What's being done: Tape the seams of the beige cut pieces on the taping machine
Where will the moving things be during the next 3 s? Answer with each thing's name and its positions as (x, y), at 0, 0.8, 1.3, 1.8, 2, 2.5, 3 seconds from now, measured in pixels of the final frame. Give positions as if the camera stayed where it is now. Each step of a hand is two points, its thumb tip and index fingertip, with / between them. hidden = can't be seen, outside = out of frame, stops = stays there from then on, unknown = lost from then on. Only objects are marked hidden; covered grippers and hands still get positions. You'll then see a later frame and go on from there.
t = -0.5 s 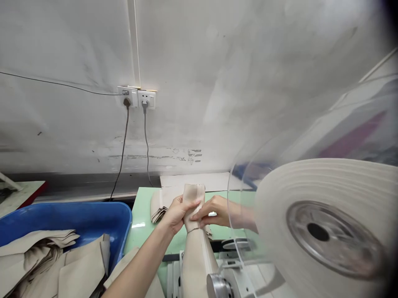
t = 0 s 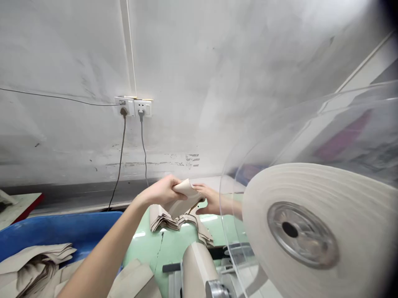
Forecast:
beige cut piece: (185, 197) (173, 220) (167, 209) (184, 233) (181, 215) (174, 207) (174, 207)
beige cut piece: (137, 281) (137, 281) (137, 281) (137, 281) (137, 281) (137, 281) outside
left hand: (185, 198)/(186, 200) (168, 213)/(162, 223) unknown
right hand: (201, 210)/(194, 196) (189, 209)/(188, 212) (195, 201)/(193, 208) unknown

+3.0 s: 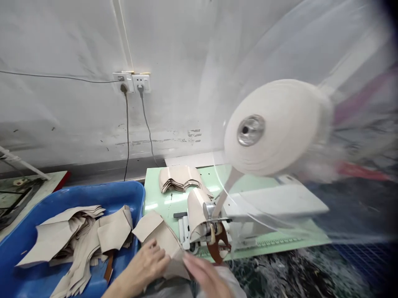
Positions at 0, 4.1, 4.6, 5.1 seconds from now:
beige cut piece: (163, 244) (200, 212) stops
beige cut piece: hidden (163, 244) (162, 243) (168, 254)
left hand: (164, 256)/(164, 265) (164, 208)/(165, 205) (151, 234)/(156, 238) (167, 279)/(160, 288)

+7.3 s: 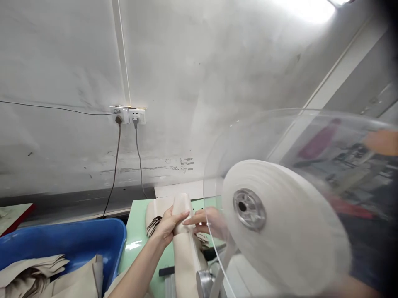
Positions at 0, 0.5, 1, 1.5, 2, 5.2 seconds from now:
beige cut piece: (182, 212) (182, 204) (168, 214) (169, 208) (169, 208) hidden
beige cut piece: (189, 263) (189, 263) (189, 263) (189, 263) (189, 263) (169, 207)
beige cut piece: hidden (129, 270) (129, 270) (129, 270) outside (189, 261)
left hand: (191, 209)/(187, 206) (188, 202)/(186, 200) (148, 205)/(151, 207) (149, 261)/(151, 247) outside (152, 196)/(155, 201)

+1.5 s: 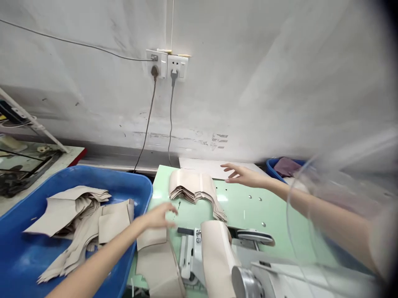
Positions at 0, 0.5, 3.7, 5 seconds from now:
beige cut piece: (218, 257) (218, 257) (203, 188) (189, 182)
beige cut piece: (158, 263) (161, 277) (221, 252) (221, 252)
beige cut piece: hidden hidden (155, 238) (162, 268)
left hand: (172, 223)/(174, 212) outside (187, 173)/(188, 178) (149, 257)/(160, 261)
right hand: (227, 181)/(222, 167) outside unknown

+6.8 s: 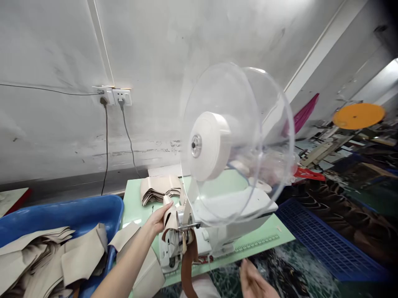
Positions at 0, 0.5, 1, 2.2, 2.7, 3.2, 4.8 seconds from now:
beige cut piece: (168, 205) (165, 192) (170, 182) (165, 198) (160, 183) stops
beige cut piece: (176, 223) (176, 223) (176, 223) (176, 223) (176, 223) (176, 223) (168, 217)
beige cut piece: (143, 265) (143, 265) (143, 265) (143, 265) (134, 239) outside (183, 223)
left hand: (175, 200)/(177, 206) (169, 184)/(169, 186) (173, 172)/(173, 174) (144, 193)/(146, 193) (143, 228)/(147, 218) outside (169, 204)/(171, 216)

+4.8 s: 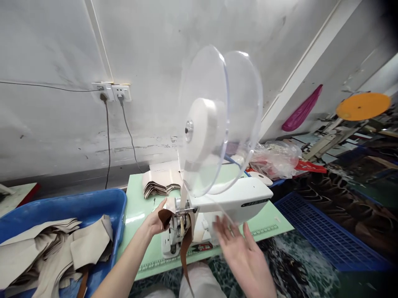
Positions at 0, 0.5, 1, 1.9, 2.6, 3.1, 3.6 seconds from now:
beige cut piece: (168, 207) (166, 193) (167, 177) (155, 187) (159, 176) stops
beige cut piece: (91, 243) (91, 243) (91, 243) (91, 243) (91, 243) (84, 242) (177, 266)
left hand: (168, 195)/(171, 206) (170, 186)/(170, 190) (173, 171)/(172, 171) (134, 186)/(139, 187) (108, 212)/(113, 206) (85, 255)/(91, 260) unknown

